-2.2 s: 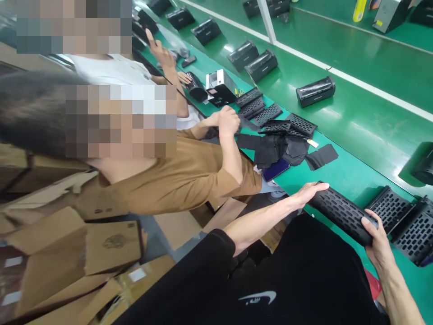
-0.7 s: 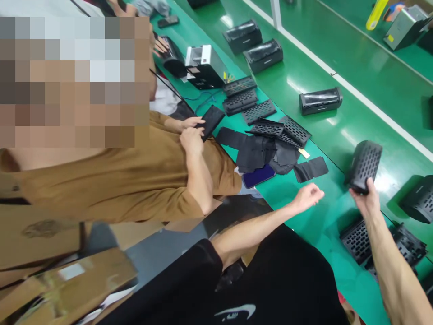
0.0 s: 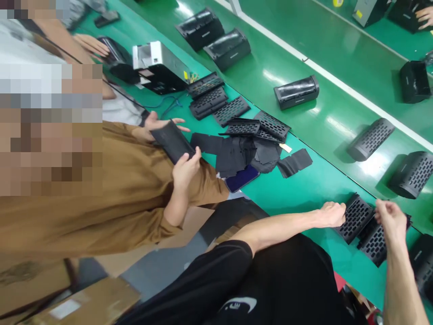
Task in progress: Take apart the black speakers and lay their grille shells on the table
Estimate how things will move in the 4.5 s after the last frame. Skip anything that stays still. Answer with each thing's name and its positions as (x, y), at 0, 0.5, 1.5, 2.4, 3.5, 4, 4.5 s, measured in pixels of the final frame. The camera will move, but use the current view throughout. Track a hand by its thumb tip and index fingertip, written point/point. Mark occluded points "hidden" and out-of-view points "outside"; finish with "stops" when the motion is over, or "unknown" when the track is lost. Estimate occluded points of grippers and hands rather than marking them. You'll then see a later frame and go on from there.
black perforated grille shell: (354, 218) (335, 213) (306, 210) (307, 212) (309, 208) (317, 216) (319, 215)
black mesh cloth piece: (296, 162) (296, 162) (308, 155) (308, 207) (307, 213) (315, 222) (317, 222)
left hand: (342, 217)/(340, 213) (321, 209)/(318, 208) (291, 177)/(291, 169) (306, 209)/(307, 205) (292, 202)/(291, 194) (297, 211)/(295, 198) (297, 212)/(297, 200)
right hand: (375, 198)/(378, 204) (366, 236)/(368, 238) (334, 142)/(335, 147) (313, 202)/(318, 203) (325, 208)/(331, 199) (337, 213)/(343, 206) (339, 211)/(343, 204)

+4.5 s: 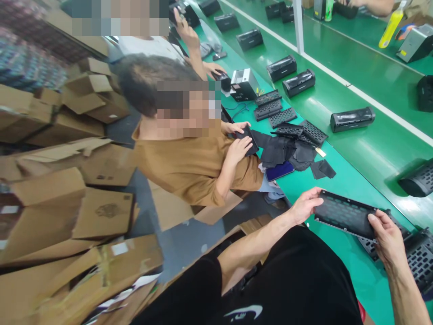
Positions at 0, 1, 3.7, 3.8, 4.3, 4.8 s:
black speaker: (352, 119) (352, 119) hidden (396, 169) (362, 188) (353, 187)
black perforated grille shell: (346, 215) (348, 213) (315, 178) (322, 178) (345, 185) hidden
black mesh cloth piece: (346, 215) (348, 212) (311, 174) (318, 174) hidden hidden
left hand: (327, 202)/(326, 195) (328, 203)/(329, 195) (304, 160)/(331, 171) (310, 160)/(337, 172) (342, 173)/(363, 182) (346, 174)/(369, 182)

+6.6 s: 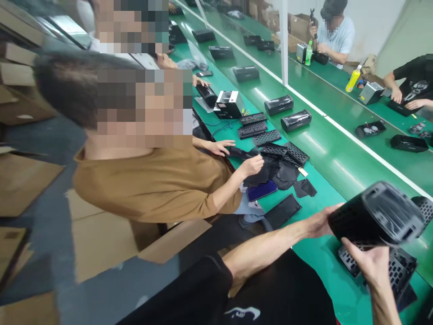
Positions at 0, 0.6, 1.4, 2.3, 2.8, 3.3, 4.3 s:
black speaker: (375, 217) (350, 222) (346, 228) (340, 231) (344, 225) (345, 191) hidden
left hand: (334, 203)/(347, 204) (324, 221)/(325, 183) (319, 218)/(324, 191) unknown
right hand: (343, 236)/(372, 210) (359, 246)/(387, 216) (358, 255)/(374, 231) (364, 235)/(361, 230) (360, 240)/(359, 237) (345, 218)/(339, 217) (354, 199)/(356, 204)

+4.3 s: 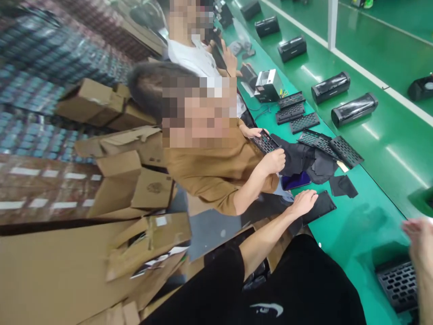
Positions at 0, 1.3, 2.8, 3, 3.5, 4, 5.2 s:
black speaker: (354, 109) (354, 109) (354, 109) (354, 109) (354, 109) (354, 109) (372, 125)
black perforated grille shell: (317, 207) (348, 236) (348, 233) (349, 232) (345, 226) (326, 206) (312, 195)
left hand: (317, 196)/(317, 197) (343, 221)/(342, 216) (340, 215)/(337, 216) (342, 215)/(337, 216) (342, 204)/(345, 205) (316, 187)/(331, 194) (302, 181)/(320, 187)
right hand: (413, 213)/(413, 218) (364, 240)/(360, 229) (354, 233)/(360, 225) (352, 232)/(361, 223) (354, 222)/(353, 218) (347, 166)/(364, 162) (378, 117)/(374, 121)

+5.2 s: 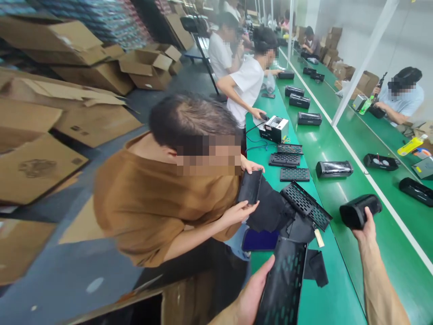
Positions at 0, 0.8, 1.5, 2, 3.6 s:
black speaker: (360, 211) outside outside outside outside
black perforated grille shell: (283, 282) outside hidden hidden hidden
left hand: (278, 255)/(297, 272) (343, 296)/outside unknown
right hand: (364, 202)/(359, 203) outside outside unknown

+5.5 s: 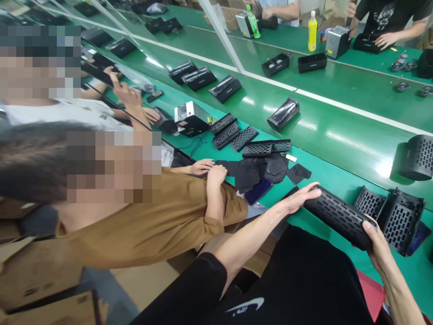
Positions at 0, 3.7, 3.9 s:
black speaker: (283, 115) hidden (371, 201)
black perforated grille shell: (290, 193) (313, 198) (316, 194)
left hand: (322, 192)/(324, 185) (301, 183)/(314, 184) (302, 177)/(317, 182)

